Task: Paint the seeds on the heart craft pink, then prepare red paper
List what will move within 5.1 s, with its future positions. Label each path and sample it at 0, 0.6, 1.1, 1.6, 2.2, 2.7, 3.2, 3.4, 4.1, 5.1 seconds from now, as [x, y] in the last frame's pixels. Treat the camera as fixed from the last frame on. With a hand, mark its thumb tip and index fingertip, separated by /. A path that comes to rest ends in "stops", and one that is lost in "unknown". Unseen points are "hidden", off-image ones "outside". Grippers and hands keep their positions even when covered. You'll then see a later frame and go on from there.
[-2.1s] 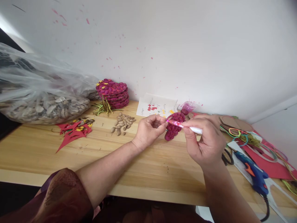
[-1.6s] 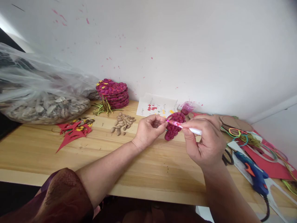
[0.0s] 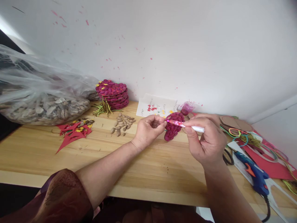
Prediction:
pink seed-covered heart craft: [174, 127] [174, 127] [174, 127] [174, 127] [174, 127] [174, 126] [176, 127] [176, 128] [179, 131] [178, 131]
white-handled paintbrush: [185, 125] [186, 125] [188, 124] [188, 124] [191, 123] [189, 123] [188, 121] [187, 122] [189, 121] [188, 123]
right hand: [186, 126]/[186, 125] [186, 127]/[186, 125] [187, 126]/[187, 123] [189, 126]/[189, 123] [190, 125]/[191, 122] [190, 124]/[190, 122] [189, 124]/[188, 120] [188, 124]/[187, 121] [190, 123]/[189, 120] [188, 123]/[187, 122]

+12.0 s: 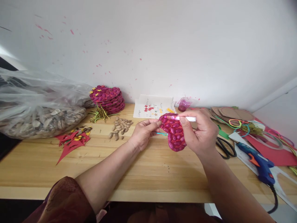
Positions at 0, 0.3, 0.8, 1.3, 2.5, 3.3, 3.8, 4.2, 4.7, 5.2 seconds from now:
pink seed-covered heart craft: [175, 131] [174, 131] [174, 131] [174, 131] [176, 142] [173, 139] [169, 131] [167, 130] [166, 130] [166, 134]
white-handled paintbrush: [181, 118] [179, 121] [178, 121] [180, 119] [189, 110] [190, 109] [189, 110] [189, 110] [189, 110] [192, 109]
left hand: [163, 122]/[160, 123] [163, 121]/[159, 123] [163, 121]/[160, 122] [164, 122]/[160, 123] [165, 142]/[165, 124] [167, 135]/[159, 124] [166, 130]/[155, 122] [165, 130]/[154, 119] [164, 128]/[161, 123] [166, 128]/[164, 128]
right hand: [181, 119]/[180, 119] [180, 121]/[178, 120] [180, 121]/[178, 120] [181, 120]/[179, 119] [195, 105]/[192, 109] [196, 104]/[192, 107] [194, 104]/[192, 108] [193, 105]/[191, 108] [194, 105]/[191, 108] [197, 104]/[194, 107]

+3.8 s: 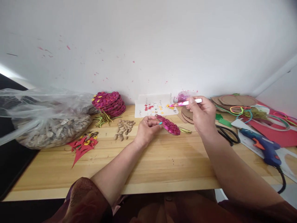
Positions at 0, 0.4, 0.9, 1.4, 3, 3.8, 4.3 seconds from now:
pink seed-covered heart craft: [169, 126] [167, 125] [166, 125] [167, 129] [160, 128] [158, 127] [157, 127]
white-handled paintbrush: [186, 103] [185, 103] [185, 103] [188, 102] [186, 93] [188, 92] [196, 89]
left hand: [166, 125]/[156, 119] [165, 125]/[155, 117] [164, 124]/[161, 120] [166, 123]/[164, 124] [158, 120]/[154, 122] [155, 119]/[154, 119] [154, 120]/[154, 120]
right hand: [189, 97]/[188, 101] [188, 98]/[188, 101] [188, 98]/[188, 101] [191, 97]/[190, 99] [183, 92]/[184, 95] [186, 91]/[186, 93] [199, 84]/[196, 87]

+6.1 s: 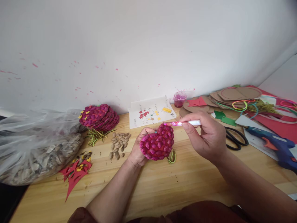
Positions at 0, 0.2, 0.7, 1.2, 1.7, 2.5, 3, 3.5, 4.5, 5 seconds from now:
right hand: [184, 123]/[182, 123] [184, 123]/[182, 123] [186, 122]/[184, 121] stops

